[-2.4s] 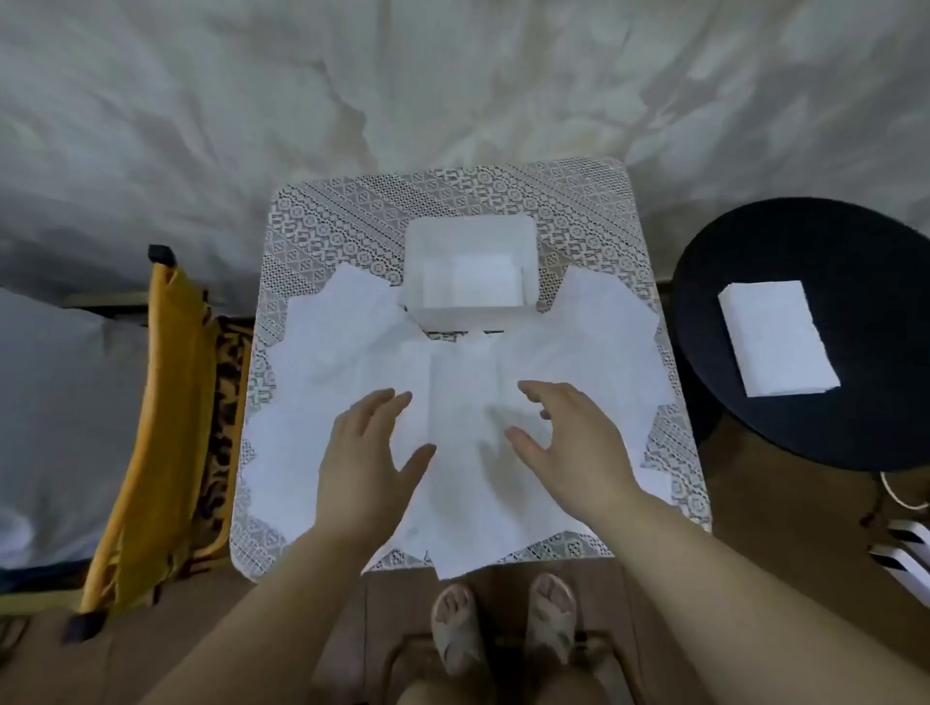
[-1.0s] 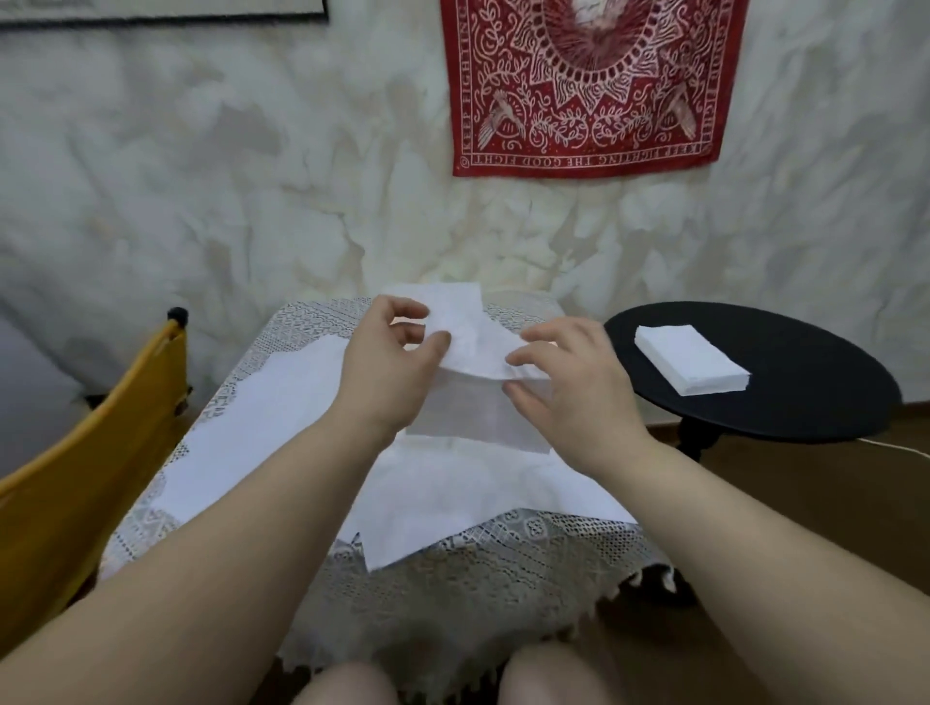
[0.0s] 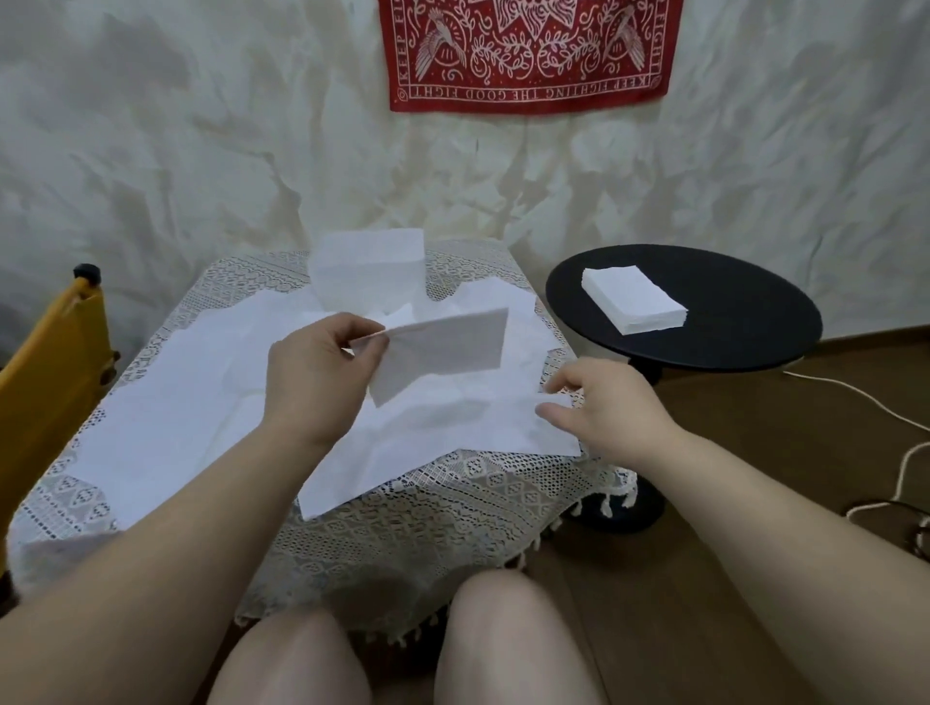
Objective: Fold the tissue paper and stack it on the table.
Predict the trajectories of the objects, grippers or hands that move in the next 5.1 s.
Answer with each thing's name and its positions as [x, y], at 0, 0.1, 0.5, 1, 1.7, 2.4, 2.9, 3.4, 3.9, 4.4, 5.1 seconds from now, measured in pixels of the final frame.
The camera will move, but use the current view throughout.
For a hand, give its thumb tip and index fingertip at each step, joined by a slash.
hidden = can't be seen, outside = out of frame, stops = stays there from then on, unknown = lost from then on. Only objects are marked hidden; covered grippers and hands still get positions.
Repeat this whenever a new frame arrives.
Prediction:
white tissue sheet: [439, 349] [446, 318] [475, 429] [439, 418] [520, 442] [531, 470] hidden hidden hidden hidden hidden
white tissue sheet: [509, 424] [509, 424] [537, 424] [532, 381] [518, 329] [528, 437] [532, 441] [529, 427] [516, 423] [517, 430] [470, 471]
white tissue sheet: [363, 458] [363, 458] [363, 458] [363, 458] [363, 458] [363, 458] [363, 458] [363, 458] [363, 458] [363, 458] [343, 428]
left hand: [377, 330]/[385, 330] [378, 318]/[383, 311] [421, 436]/[425, 430] [421, 397]/[427, 394] [470, 450]/[444, 420] [467, 465]/[472, 462] [479, 491]/[475, 466] [470, 446]/[468, 443] [455, 460]/[460, 455] [446, 468]/[436, 440] [284, 452]/[298, 444]
right hand: [537, 399]/[544, 381] [543, 411]/[548, 385] [558, 447]/[558, 432] [603, 358]/[597, 366] [587, 327]/[581, 329] [595, 461]/[589, 461] [593, 482]/[594, 468] [584, 432]/[586, 434] [577, 454]/[570, 448] [585, 464]/[576, 445] [391, 470]/[392, 426]

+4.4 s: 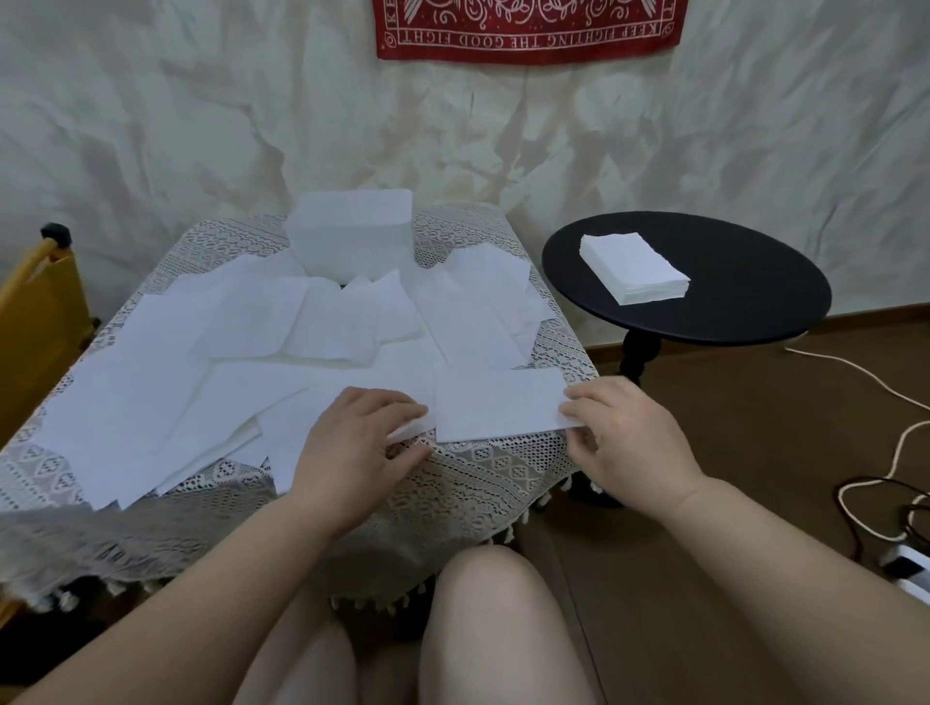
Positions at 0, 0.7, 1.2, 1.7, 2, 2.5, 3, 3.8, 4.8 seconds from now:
white tissue sheet: [501, 403] [444, 445] [444, 445] [444, 445] [444, 445] [444, 445] hidden hidden hidden
white tissue sheet: [291, 436] [248, 414] [257, 418] [380, 404] [399, 398] [468, 371] [514, 399] [505, 403] [504, 398]
left hand: [429, 442]/[420, 413] [250, 423]/[269, 414] [272, 326]/[246, 279] [339, 388]/[343, 390] [347, 379]/[353, 380] [404, 352]/[408, 351] [454, 432]/[465, 430] [453, 446]/[444, 430] [465, 443]/[456, 429]
right hand: [576, 439]/[567, 419] [370, 442]/[372, 397] [364, 352]/[394, 371] [429, 343]/[462, 350] [466, 356]/[463, 308] [534, 329]/[523, 321] [579, 426]/[572, 422] [562, 445]/[568, 428] [573, 415]/[569, 412]

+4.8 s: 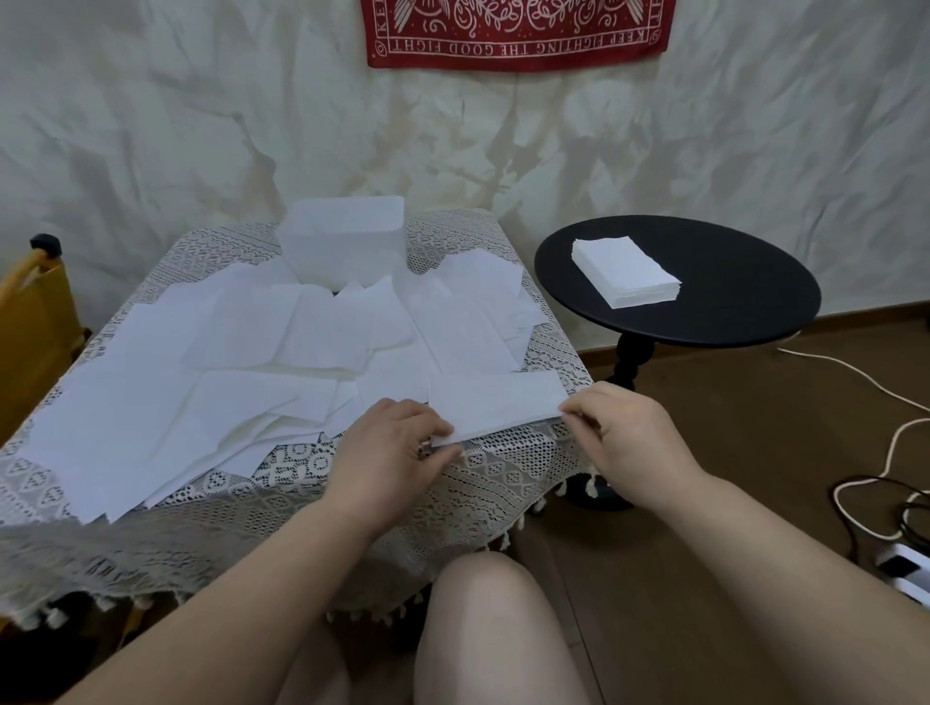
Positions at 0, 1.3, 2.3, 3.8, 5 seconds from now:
white tissue sheet: [497, 404] [477, 425] [477, 425] [477, 425] hidden
white tissue sheet: [458, 327] [458, 328] [474, 269] [463, 370] [471, 416]
left hand: [458, 450]/[449, 436] [410, 407]/[402, 390] [403, 370]/[373, 307] [432, 348]/[441, 345] [418, 460]/[419, 453]
right hand: [565, 420]/[561, 417] [513, 341]/[512, 338] [500, 237]/[486, 238] [464, 367]/[467, 337] [544, 438]/[534, 433]

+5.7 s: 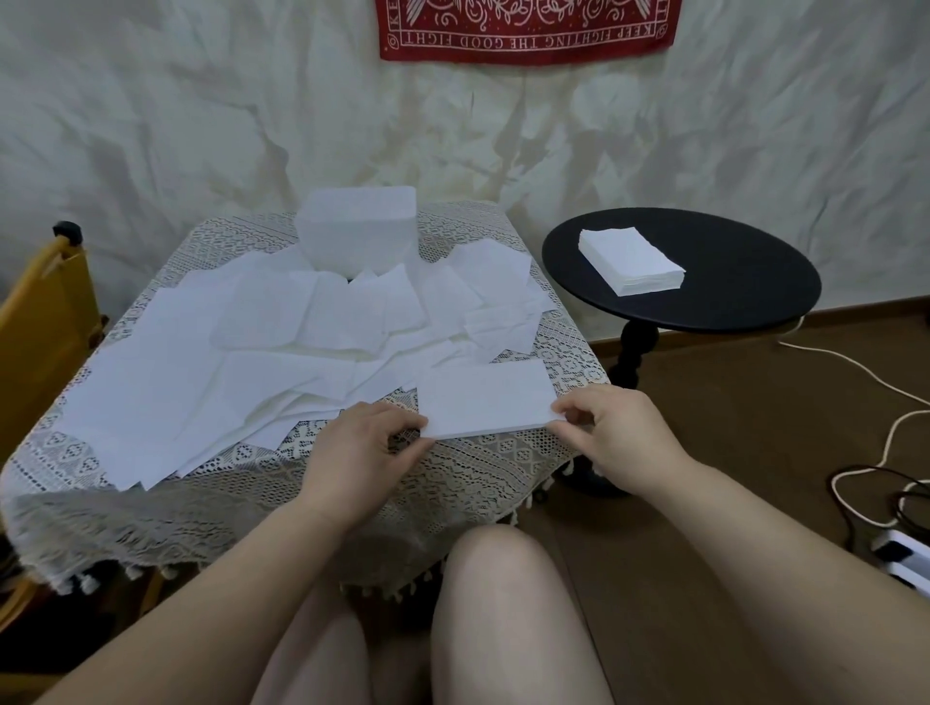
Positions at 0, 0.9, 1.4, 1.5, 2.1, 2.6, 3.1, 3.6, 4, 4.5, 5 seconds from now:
white tissue sheet: [487, 397] [486, 395] [496, 322] [505, 276] [499, 387] [498, 389] [487, 387] stops
white tissue sheet: [264, 308] [264, 308] [264, 308] [264, 308] [264, 308] [264, 308] [264, 308] [264, 308] [296, 319] [342, 330] [428, 355]
left hand: [429, 445]/[421, 428] [429, 449]/[424, 430] [431, 305]/[428, 304] [430, 273]/[429, 273] [443, 425]/[440, 425] [445, 430]/[439, 419] [286, 362]/[280, 341] [250, 373]/[237, 337] [252, 365]/[268, 354] [293, 305]/[300, 253] [366, 327]/[372, 330]
right hand: [549, 421]/[552, 413] [558, 425]/[559, 420] [569, 299]/[568, 305] [583, 267]/[579, 271] [561, 430]/[567, 423] [552, 432]/[569, 429] [381, 347]/[386, 326] [296, 341]/[294, 318] [343, 323]/[327, 320] [372, 308]/[351, 285] [496, 309]/[479, 304]

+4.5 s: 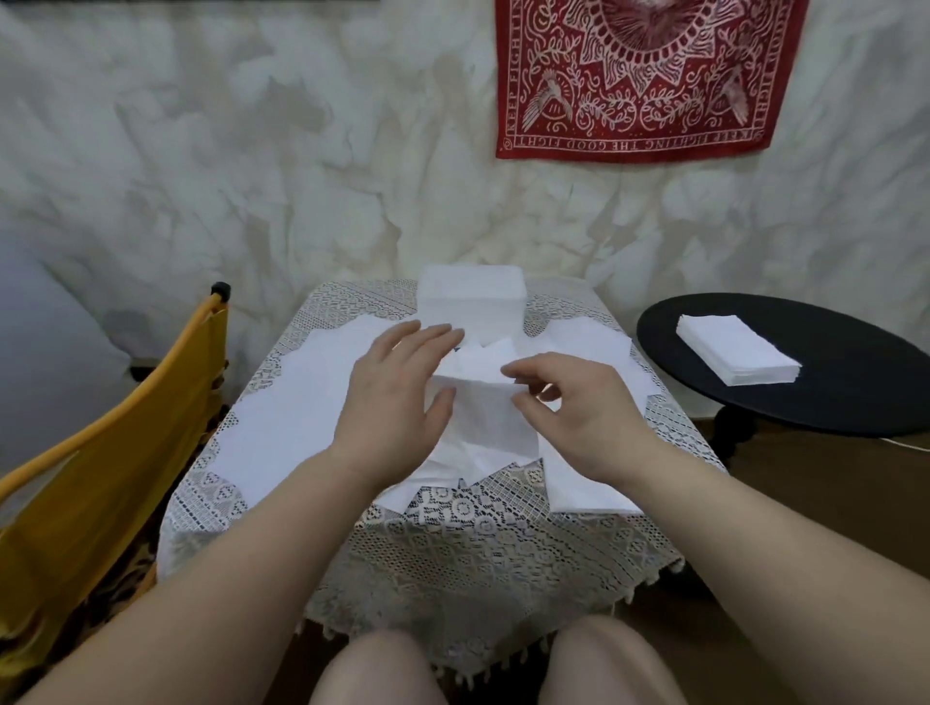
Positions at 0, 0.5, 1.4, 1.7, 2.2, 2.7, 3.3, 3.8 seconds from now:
white tissue sheet: [482, 407] [567, 439] [624, 472] [624, 477] [626, 476] [624, 476] [604, 476] [604, 476]
left hand: [449, 383]/[454, 335] [513, 408]/[514, 410] [554, 502]/[562, 497] [575, 513]/[559, 507] [564, 505]/[553, 489] [561, 507]/[556, 498] [501, 417]/[488, 396] [478, 419]/[456, 385]
right hand: [517, 390]/[499, 368] [638, 402]/[621, 395] [693, 511]/[681, 499] [692, 517]/[682, 500] [682, 505]/[682, 483] [674, 517]/[681, 505] [618, 422]/[617, 408] [517, 379]/[531, 353]

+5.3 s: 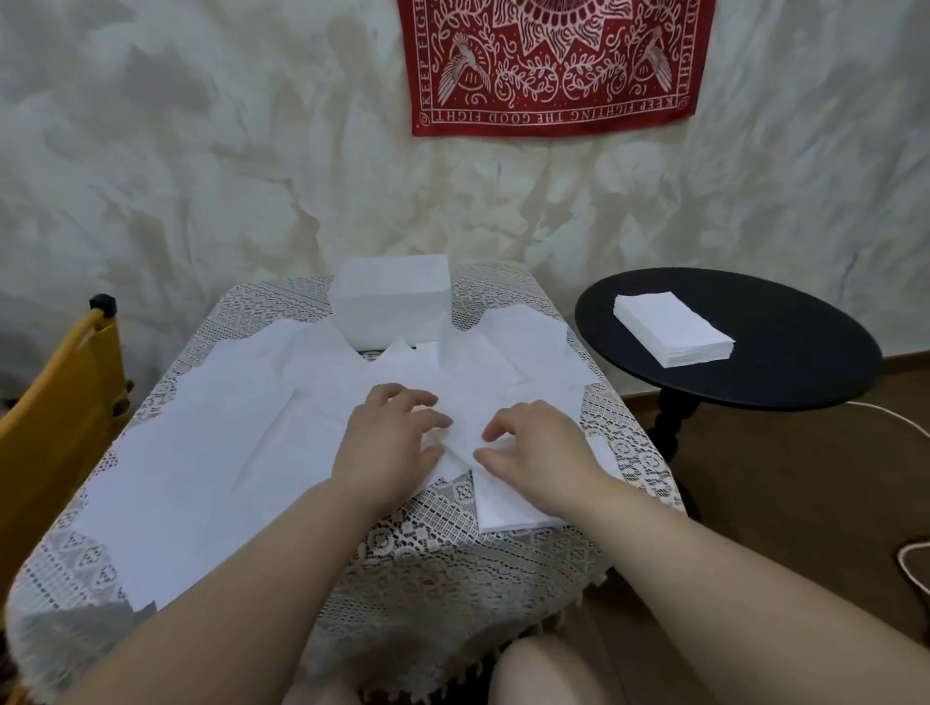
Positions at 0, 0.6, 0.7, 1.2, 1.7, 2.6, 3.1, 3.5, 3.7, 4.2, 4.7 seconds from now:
white tissue sheet: [465, 414] [479, 390] [490, 394] [533, 366] [546, 479] stops
left hand: [441, 447]/[448, 423] [432, 414]/[435, 411] [434, 418]/[435, 411] [472, 376]/[474, 370] [487, 519]/[490, 515] [496, 532]/[488, 526] [498, 528]/[486, 521] [496, 536]/[481, 536] [481, 455]/[469, 454] [453, 408]/[452, 385] [456, 408]/[457, 384]
right hand: [473, 442]/[481, 428] [527, 406]/[516, 402] [549, 406]/[533, 403] [601, 359]/[591, 358] [626, 508]/[613, 496] [624, 517]/[624, 508] [619, 518]/[625, 512] [609, 515]/[625, 513] [603, 460]/[608, 454] [534, 376]/[529, 362] [531, 363]/[524, 361]

